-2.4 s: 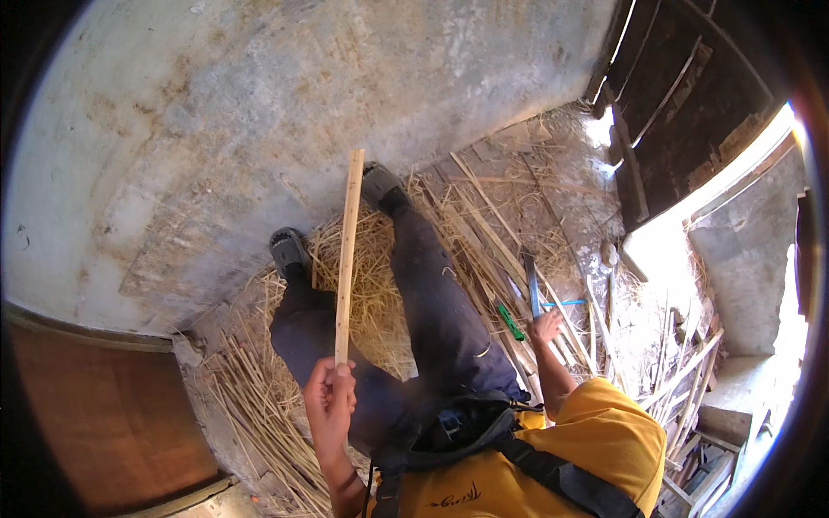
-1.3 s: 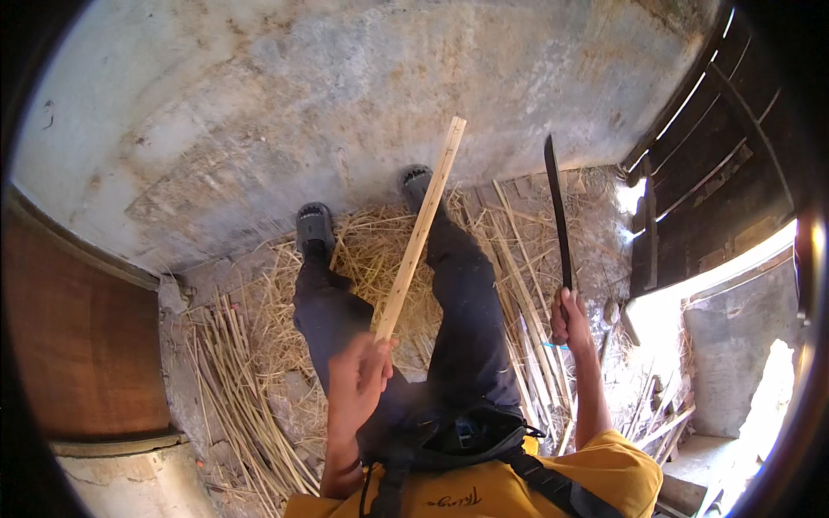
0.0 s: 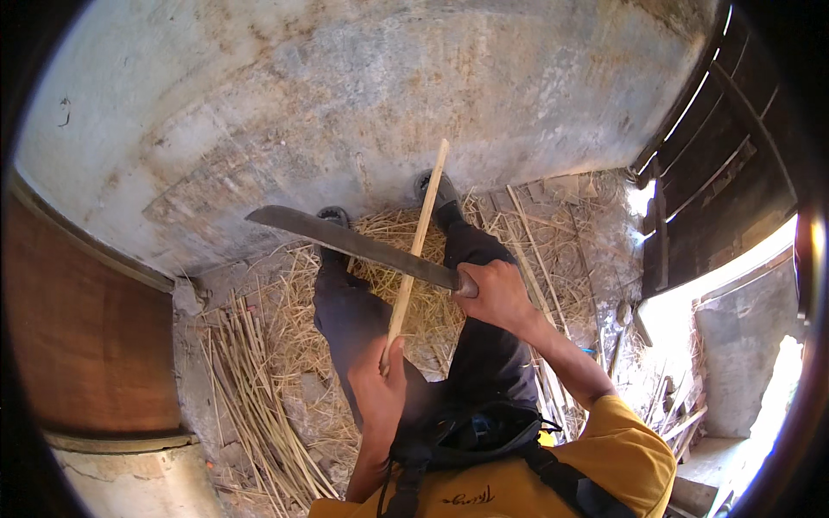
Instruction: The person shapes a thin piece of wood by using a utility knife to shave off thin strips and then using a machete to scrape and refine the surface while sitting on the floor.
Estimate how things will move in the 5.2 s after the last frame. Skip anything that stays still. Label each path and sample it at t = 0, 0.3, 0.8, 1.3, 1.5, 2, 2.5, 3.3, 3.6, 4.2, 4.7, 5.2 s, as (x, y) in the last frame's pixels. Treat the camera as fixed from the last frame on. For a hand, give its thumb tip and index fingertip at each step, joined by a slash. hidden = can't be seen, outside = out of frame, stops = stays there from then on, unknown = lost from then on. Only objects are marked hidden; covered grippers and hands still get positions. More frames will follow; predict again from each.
thin flat bamboo strip: (413, 263) (413, 259) (413, 253) (426, 248) (425, 248) (425, 267) (413, 262) (407, 275) (406, 276) (409, 282) stops
long machete with wooden handle: (369, 249) (361, 269) (357, 279) (338, 317) (337, 312) (405, 185) (363, 251) (352, 251) (356, 234) (335, 312) (338, 296) (337, 337)
left hand: (399, 341)/(395, 341) (398, 335)/(393, 327) (396, 345)/(389, 322) (408, 347)/(394, 327) (406, 346)/(395, 328) (403, 355)/(402, 341) (398, 350)/(405, 339) (393, 361)/(396, 349) (392, 367)/(392, 354) (389, 374)/(390, 360) (390, 377)/(386, 363) (397, 371)/(387, 356)
right hand: (457, 296)/(461, 283) (452, 303)/(453, 289) (452, 316)/(453, 295) (446, 329)/(444, 310) (448, 327)/(442, 308) (470, 265)/(473, 258) (449, 302)/(447, 286) (446, 290)/(443, 275) (449, 280)/(445, 265) (441, 301)/(438, 293) (445, 291)/(438, 277) (440, 321)/(438, 309)

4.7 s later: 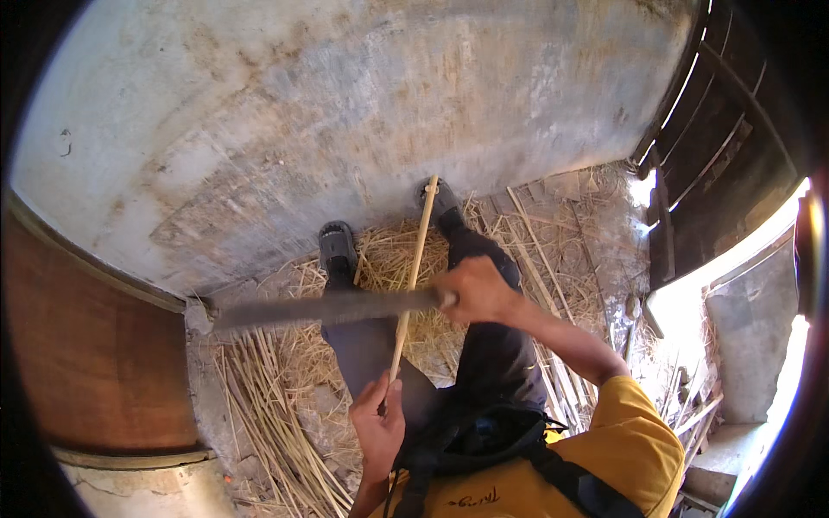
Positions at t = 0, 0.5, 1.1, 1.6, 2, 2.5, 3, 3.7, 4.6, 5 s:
thin flat bamboo strip: (411, 287) (414, 285) (408, 279) (412, 270) (411, 272) (413, 276) (414, 297) (417, 305) (409, 307) (409, 306)
long machete with wooden handle: (342, 307) (344, 347) (341, 303) (334, 334) (335, 329) (337, 317) (379, 201) (352, 281) (345, 272) (355, 224)
left hand: (395, 383)/(392, 370) (402, 377)/(391, 363) (404, 373)/(389, 358) (411, 365)/(389, 349) (408, 365)/(387, 350) (404, 370)/(391, 357) (404, 382)/(395, 370) (403, 387)/(400, 376) (395, 393)/(396, 383) (395, 397)/(400, 387)
right hand: (447, 297)/(439, 283) (443, 326)/(441, 315) (447, 322)/(443, 310) (441, 342)/(436, 325) (441, 340)/(439, 325) (442, 325)/(439, 313) (457, 271)/(454, 260) (452, 278)/(451, 267) (447, 275)/(447, 261) (451, 262)/(447, 247)

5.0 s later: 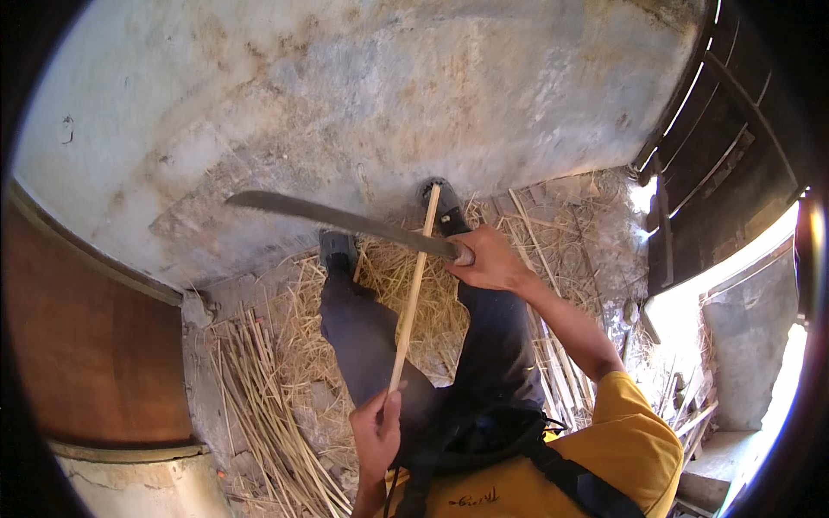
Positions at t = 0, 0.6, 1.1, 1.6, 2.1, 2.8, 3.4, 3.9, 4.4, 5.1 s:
thin flat bamboo strip: (411, 306) (406, 280) (401, 275) (399, 280) (394, 280) (392, 290) (401, 290) (401, 289) (391, 289) (398, 290)
long machete with wooden handle: (358, 223) (333, 342) (332, 319) (337, 281) (328, 316) (345, 261) (332, 330) (328, 347) (319, 351) (332, 292)
left hand: (395, 396)/(400, 387) (390, 368)/(403, 381) (388, 363)/(400, 378) (385, 367)/(398, 382) stops
right hand: (453, 263)/(449, 248) (441, 338)/(436, 324) (435, 330)/(429, 313) (434, 314)/(431, 299) (430, 332)/(427, 317) (440, 298)/(442, 289) (434, 334)/(429, 321) (428, 349)/(426, 335) (423, 347)/(424, 335) (434, 323)/(434, 314)

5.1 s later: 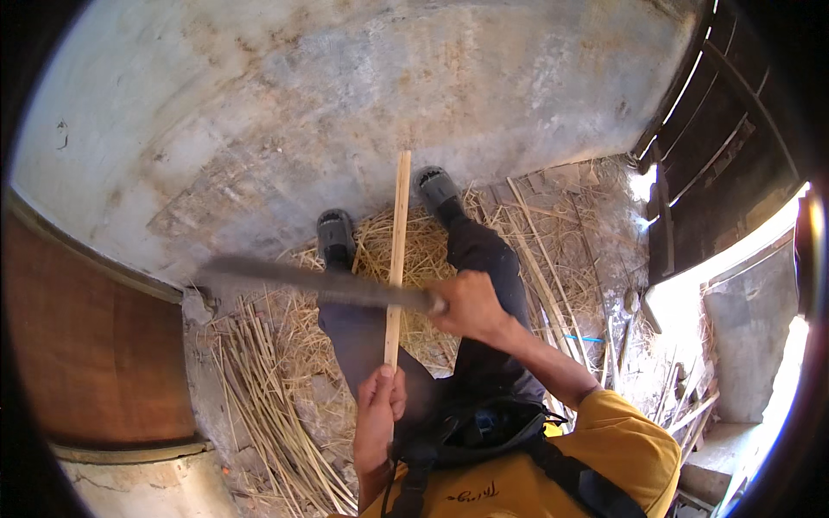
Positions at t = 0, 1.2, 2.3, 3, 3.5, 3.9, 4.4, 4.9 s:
thin flat bamboo strip: (395, 281) (394, 282) (394, 272) (390, 295) (394, 291) (388, 308) (387, 299) (367, 335)
long machete with wooden handle: (329, 284) (316, 315) (321, 337) (328, 260) (320, 328) (329, 268) (323, 312) (417, 143)
left hand: (386, 363)/(394, 390) (382, 365)/(390, 390) (396, 358)/(401, 370) (397, 368)/(404, 377) (399, 365)/(398, 371) (397, 376)/(399, 380) (392, 375)/(394, 380) (370, 383)/(359, 385)
right hand: (432, 314)/(432, 305) (427, 326)/(423, 312) (427, 341)/(426, 326) (424, 308)/(425, 297) (425, 320)/(425, 309) (425, 290)/(425, 281) (423, 300)/(424, 295) (459, 216)/(469, 215)

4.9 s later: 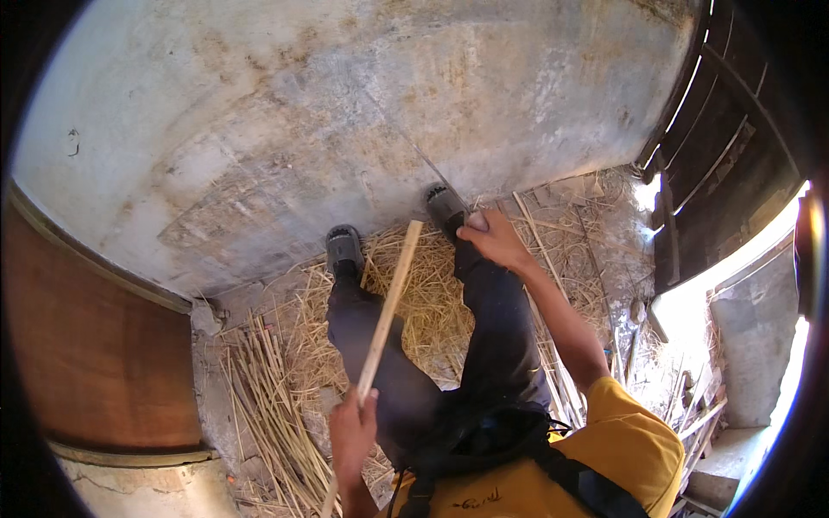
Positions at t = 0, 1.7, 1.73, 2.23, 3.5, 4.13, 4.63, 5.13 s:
thin flat bamboo strip: (377, 347) (259, 205) (281, 193) (437, 177) (443, 206) (442, 179) (289, 234) (281, 330)
long machete with wooden handle: (425, 159) (394, 234) (397, 232) (431, 191) (477, 112) (447, 112) (429, 147) (446, 190)
left hand: (379, 393)/(368, 396) (360, 306)/(340, 288) (362, 305)/(340, 290) (446, 348)/(438, 337) (420, 385)/(441, 380) (386, 346)/(402, 324) (381, 318)/(385, 308) (383, 324)/(377, 315)
right hand: (467, 230)/(477, 230) (434, 327)/(433, 334) (434, 326)/(432, 334) (435, 308)/(434, 316) (436, 225)/(435, 224) (425, 227)/(425, 228) (432, 276)/(427, 263) (445, 308)/(442, 312)

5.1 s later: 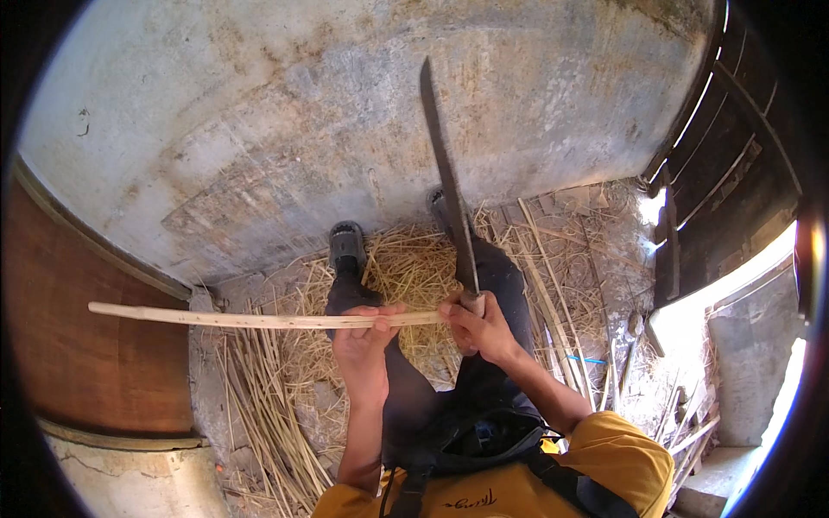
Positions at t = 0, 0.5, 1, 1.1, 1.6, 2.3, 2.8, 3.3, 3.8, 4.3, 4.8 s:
thin flat bamboo strip: (278, 321) (328, 366) (368, 375) (369, 367) (408, 335) (403, 330) (407, 312) (414, 294) (413, 280) stops
long machete with wooden handle: (449, 192) (485, 176) (477, 159) (477, 149) (351, 316) (359, 280) (335, 330) (341, 319) (348, 280) (336, 311) (340, 284)
left hand: (380, 320)/(375, 312) (417, 420)/(404, 379) (376, 383)/(366, 374) (376, 375)/(366, 370) (407, 359)/(405, 362) (403, 364)/(401, 370) (402, 358)/(405, 365) (403, 367)/(414, 368) (396, 365)/(401, 375) (397, 367)/(403, 381) (394, 371)/(401, 384)
right hand: (442, 308)/(440, 312) (473, 275)/(471, 281) (475, 264)/(478, 274) (486, 251)/(487, 258) (452, 338)/(449, 316) (450, 325)/(446, 305) (440, 349)/(438, 334) (446, 338)/(438, 315) (446, 324)/(442, 306) (444, 332)/(436, 311) (443, 321)/(436, 300)

